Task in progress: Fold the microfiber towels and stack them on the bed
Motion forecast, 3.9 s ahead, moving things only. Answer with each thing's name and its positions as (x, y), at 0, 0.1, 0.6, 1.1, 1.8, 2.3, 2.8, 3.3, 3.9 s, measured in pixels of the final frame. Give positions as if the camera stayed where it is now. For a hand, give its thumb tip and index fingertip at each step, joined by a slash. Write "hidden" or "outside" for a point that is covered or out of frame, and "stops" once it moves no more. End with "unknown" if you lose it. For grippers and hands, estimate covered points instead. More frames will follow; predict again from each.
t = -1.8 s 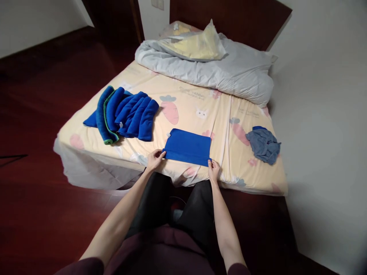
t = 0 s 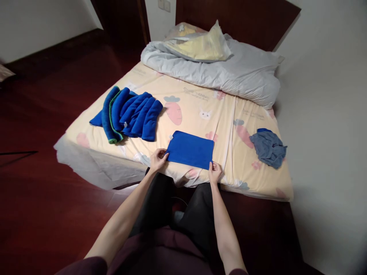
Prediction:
right hand: (211, 162)/(211, 163) (211, 162)/(211, 163) (210, 164)/(208, 161) (211, 168)/(208, 161) (212, 163)/(211, 165) (211, 161)/(211, 163) (211, 161)/(211, 163) (211, 162)/(214, 161) (207, 167)/(207, 158)

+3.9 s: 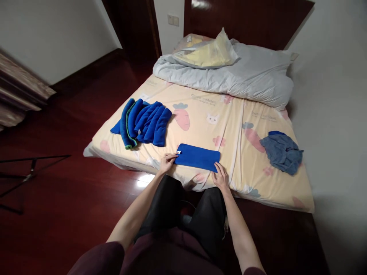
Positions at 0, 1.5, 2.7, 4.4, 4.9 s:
left hand: (175, 158)/(178, 157) (176, 157)/(176, 156) (176, 156)/(175, 156) (180, 153)/(178, 161) (184, 152)/(180, 150)
right hand: (214, 173)/(214, 163) (220, 168)/(219, 165) (220, 167)/(220, 164) (213, 165)/(210, 159) (187, 157)/(189, 142)

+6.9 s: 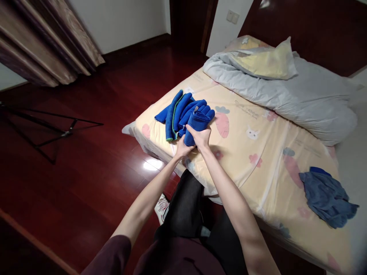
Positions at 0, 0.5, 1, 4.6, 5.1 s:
bright blue microfiber towel: (196, 126) (194, 127) (195, 125) (214, 147) (214, 147)
gray-blue microfiber towel: (327, 197) (327, 197) (327, 197) (254, 240) (264, 216)
left hand: (196, 145)/(190, 137) (197, 144)/(190, 138) (194, 143)/(184, 132) (248, 232)/(248, 233) (272, 244)/(279, 251)

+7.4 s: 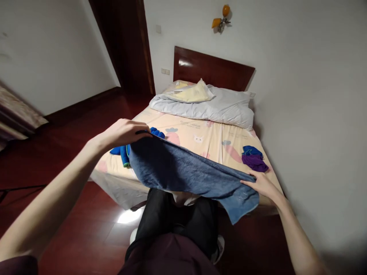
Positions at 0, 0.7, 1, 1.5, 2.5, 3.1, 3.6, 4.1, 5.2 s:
gray-blue microfiber towel: (192, 174) (199, 171) (198, 186) (198, 180) (207, 163) (201, 153) (202, 161) (203, 167) (204, 162)
left hand: (151, 134)/(150, 135) (136, 129)/(139, 129) (132, 133)/(132, 130) (135, 138)/(134, 138) (160, 129)/(160, 129) (156, 159)/(159, 160) (160, 171)/(162, 172) (156, 179)/(158, 181) (188, 171)/(189, 163)
right hand: (240, 180)/(246, 181) (266, 183)/(272, 183) (284, 186)/(283, 185) (291, 184)/(289, 184) (267, 160)/(266, 160) (244, 178)/(242, 179) (241, 190)/(238, 190) (245, 198)/(242, 199) (191, 171)/(193, 165)

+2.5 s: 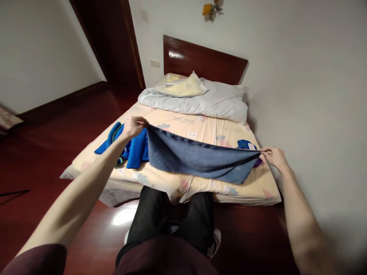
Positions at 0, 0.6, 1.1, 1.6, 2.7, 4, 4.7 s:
gray-blue microfiber towel: (199, 158) (194, 148) (195, 157) (197, 162) (197, 157) stops
left hand: (147, 123)/(148, 123) (147, 157)/(149, 157) (151, 169)/(154, 170) (148, 177)/(150, 179) (181, 167)/(183, 159) (168, 162)/(167, 155) (169, 150)/(168, 145)
right hand: (261, 152)/(260, 152) (238, 172)/(237, 173) (235, 183)/(233, 184) (239, 191)/(236, 192) (185, 168)/(186, 161) (226, 174)/(230, 168) (226, 174)/(230, 168)

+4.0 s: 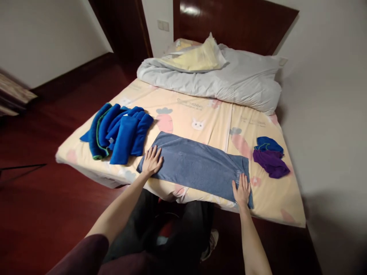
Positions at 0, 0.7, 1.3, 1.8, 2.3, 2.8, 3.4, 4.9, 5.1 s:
gray-blue microfiber towel: (198, 167) (198, 167) (198, 167) (191, 162) stops
left hand: (164, 158)/(164, 149) (167, 143)/(168, 135) (167, 147)/(168, 140) (167, 147)/(168, 139) (168, 147)/(168, 139) (168, 147)/(168, 139) (171, 147)/(171, 137) (155, 162)/(158, 150) (152, 170)/(155, 158)
right hand: (236, 182)/(242, 175) (235, 182)/(242, 174) (236, 181)/(240, 173) (245, 157)/(246, 156) unknown

